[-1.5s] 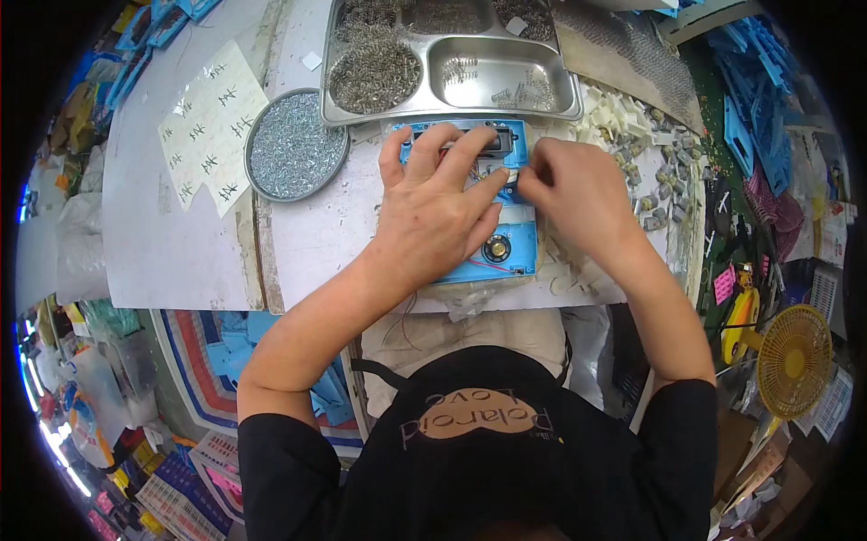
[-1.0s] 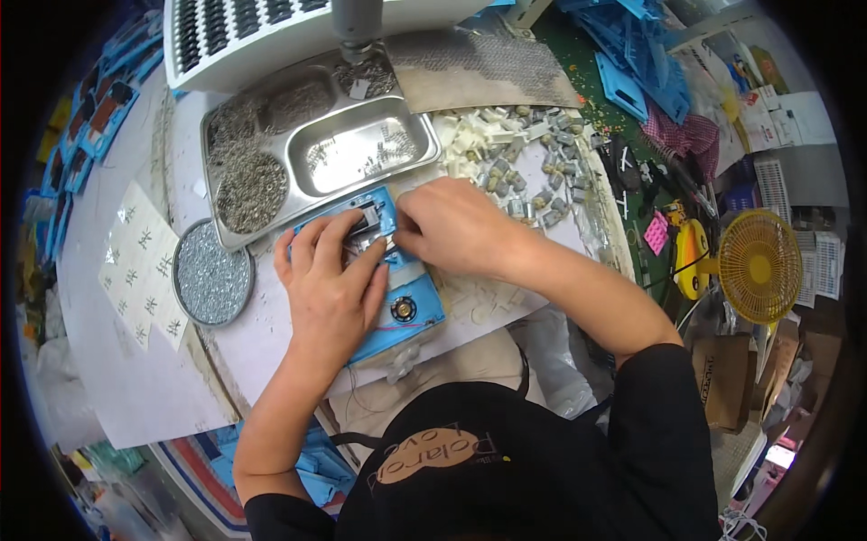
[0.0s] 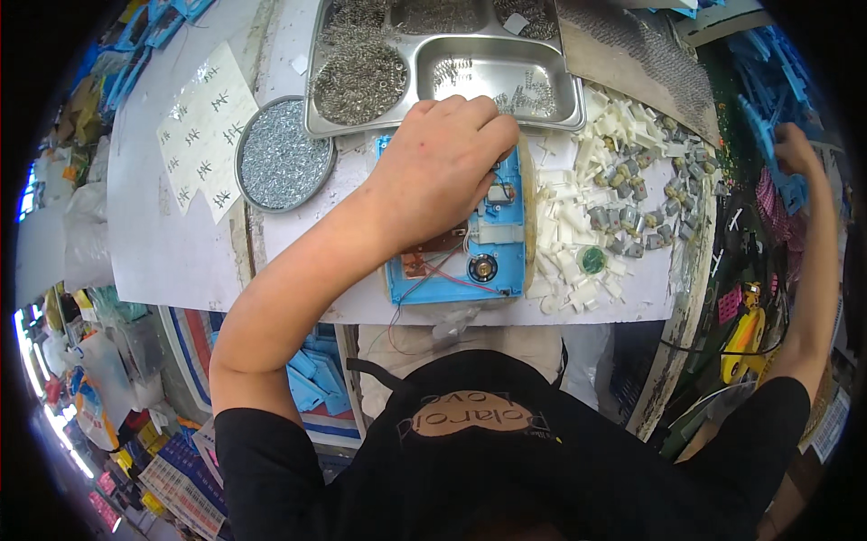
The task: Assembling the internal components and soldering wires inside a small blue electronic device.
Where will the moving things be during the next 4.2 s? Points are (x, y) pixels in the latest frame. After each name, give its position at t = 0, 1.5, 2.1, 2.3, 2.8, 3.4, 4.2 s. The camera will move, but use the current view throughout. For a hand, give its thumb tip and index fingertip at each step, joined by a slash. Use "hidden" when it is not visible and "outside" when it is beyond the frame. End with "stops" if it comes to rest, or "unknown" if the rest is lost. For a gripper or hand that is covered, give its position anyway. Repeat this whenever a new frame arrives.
blue plastic back cover: (769, 146) (473, 211) (455, 212) (454, 212) (460, 209) stops
left hand: (485, 171)/(496, 149) (448, 252)/(388, 159) (427, 256)/(383, 179) (419, 273)/(383, 213) (424, 294)/(392, 206) (282, 176)/(275, 176) (297, 164)/(290, 164)
right hand: (776, 155)/(776, 148) (533, 279)/(557, 216) (516, 279)/(514, 206) (511, 287)/(501, 213) (514, 283)/(502, 207) (425, 181)/(399, 156) (285, 118)/(291, 108)

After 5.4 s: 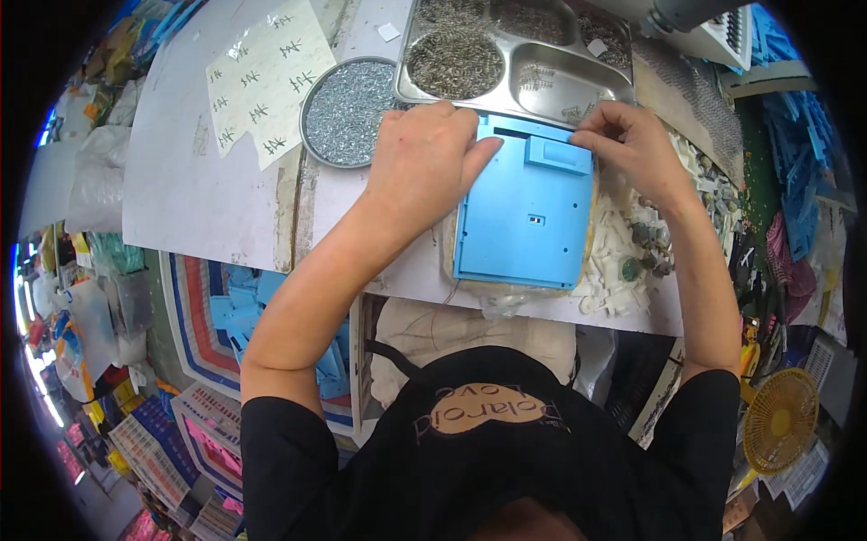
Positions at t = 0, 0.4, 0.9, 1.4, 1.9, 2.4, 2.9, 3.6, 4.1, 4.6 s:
left hand: (493, 148)/(464, 146) (496, 145)/(465, 153) (383, 109)/(356, 114) (340, 117)/(330, 119) (383, 146)/(376, 149) (531, 226)/(525, 222) (495, 291)/(489, 281) (527, 292)/(525, 287) (511, 258)/(507, 255) (519, 262)/(520, 259)
right hand: (574, 138)/(584, 141) (580, 139)/(595, 143) (494, 90)/(493, 81) (357, 91)/(365, 84) (585, 204)/(589, 196) (595, 218)/(600, 208) (577, 261)/(582, 249) (547, 295)/(559, 286) (565, 257)/(570, 242) unknown

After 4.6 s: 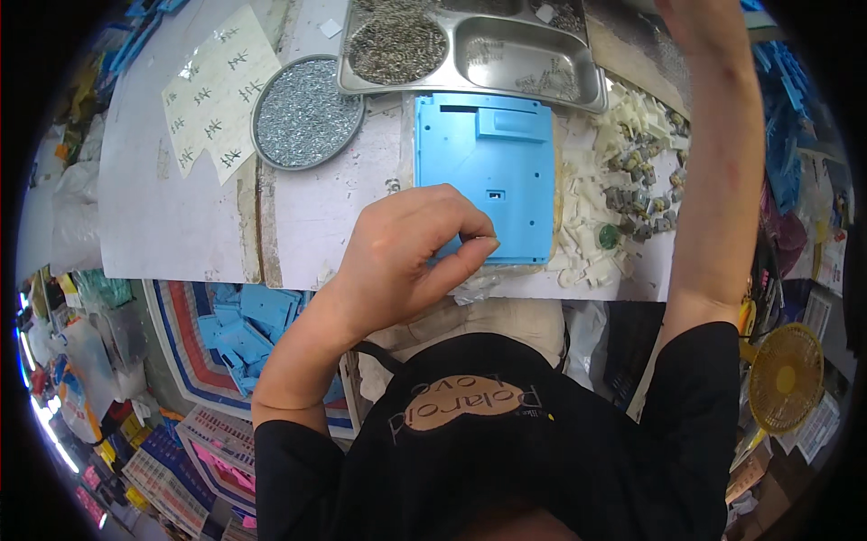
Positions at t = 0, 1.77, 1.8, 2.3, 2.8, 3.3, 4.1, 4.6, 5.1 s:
gray electric screwdriver: hidden (762, 274) (762, 277) (702, 312) (710, 275) (723, 223) (711, 70) (736, 205) (664, 91)
left hand: (481, 242)/(481, 238) (510, 260)/(515, 260) (505, 256)/(512, 255) unknown

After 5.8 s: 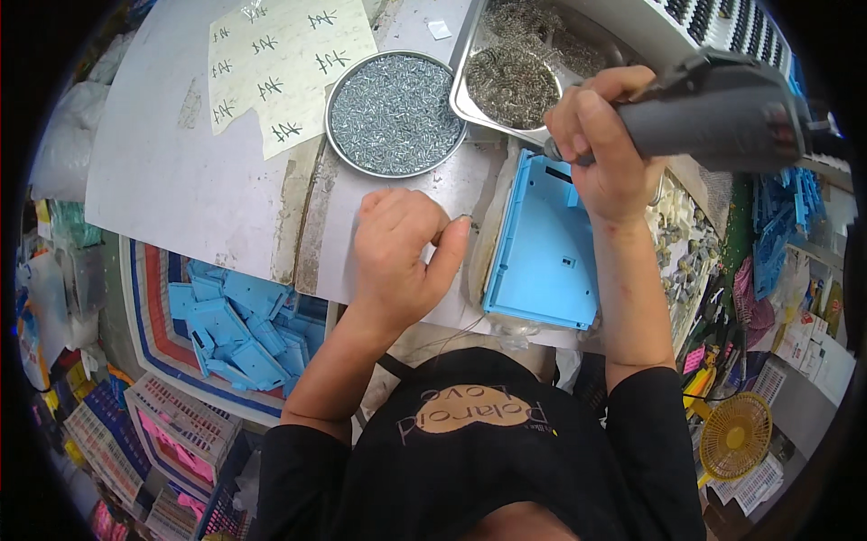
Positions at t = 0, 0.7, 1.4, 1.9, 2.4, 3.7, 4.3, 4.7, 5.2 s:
blue plastic back cover: (550, 243) (550, 243) (550, 243) (550, 243) (550, 243) (550, 243) (550, 243) (550, 243) (225, 175)
gray electric screwdriver: (691, 119) (750, 267) (689, 307) (711, 363) (672, 387) (746, 290) (742, 267) (728, 325) (799, 317)
left hand: (455, 225)/(442, 240) (505, 230)/(507, 226) (391, 126)/(381, 125) (481, 281)/(480, 277) (482, 309)/(512, 281) (538, 284)/(570, 263) (538, 282)/(571, 261) (546, 279)/(575, 260) (151, 211)/(127, 199)
right hand: (578, 94)/(590, 95) (702, 262)/(688, 197) (538, 290)/(562, 251) (599, 351)/(614, 282) (565, 375)/(579, 330) (697, 255)/(703, 254) (685, 225)/(699, 210) (664, 295)/(669, 280) (767, 301)/(780, 257)

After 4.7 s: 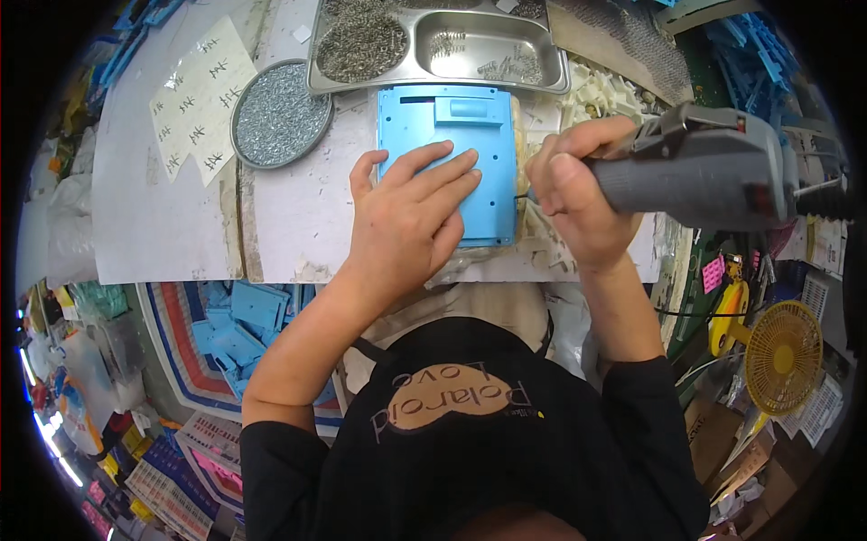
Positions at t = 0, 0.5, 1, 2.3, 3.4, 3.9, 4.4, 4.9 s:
blue plastic back cover: (454, 160) (172, 212) hidden hidden hidden hidden hidden hidden
gray electric screwdriver: (677, 176) (790, 138) (747, 73) hidden hidden hidden hidden outside
blue device housing with circuit board: hidden hidden hidden (413, 199) (446, 171) stops
left hand: (451, 208)/(474, 178) (125, 250)/(110, 249) (152, 304)/(133, 330) (430, 307)/(417, 291) (428, 256)/(436, 241) (465, 261)/(472, 254) (375, 276)/(371, 264) (399, 337)/(398, 326)
right hand: (555, 165)/(557, 147) (723, 124)/(716, 67) (676, 69)/(682, 35) (477, 170)/(444, 175) (538, 290)/(541, 285) (638, 306)/(616, 242) (429, 258)/(417, 232) (409, 261)/(408, 240)

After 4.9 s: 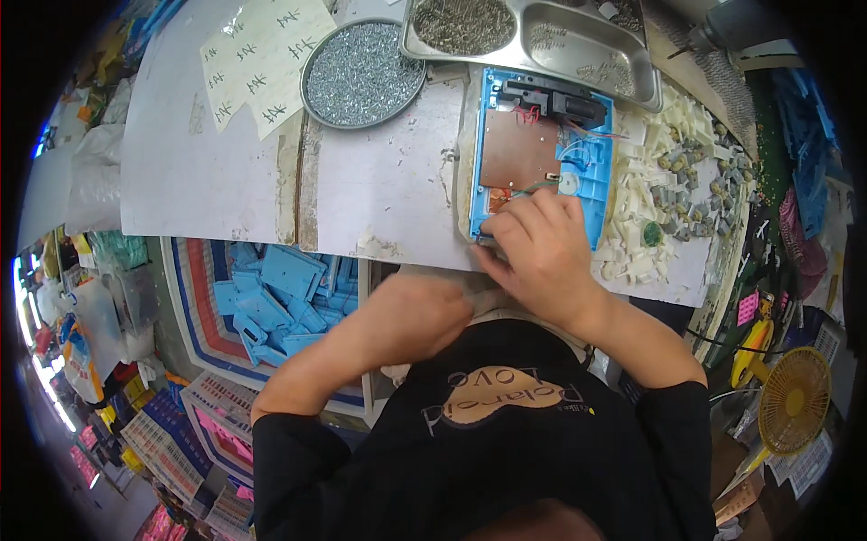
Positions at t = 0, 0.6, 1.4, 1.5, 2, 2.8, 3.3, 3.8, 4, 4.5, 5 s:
white plastic latch piece: hidden hidden hidden hidden hidden (677, 182) (705, 230) (622, 266) (590, 259) (664, 239) (625, 218)
small metal spring: hidden hidden hidden hidden hidden hidden (575, 41) (573, 247) (575, 254) (642, 224) (593, 207)
left hand: (456, 326)/(459, 315) (466, 258)/(476, 241) (463, 250)/(468, 235) (472, 249)/(476, 234) (468, 249)/(476, 232) (586, 53)/(579, 44) (574, 39)/(573, 30) (558, 240)/(573, 245) (568, 256)/(570, 260) (561, 163)/(564, 142) (554, 160)/(548, 149)

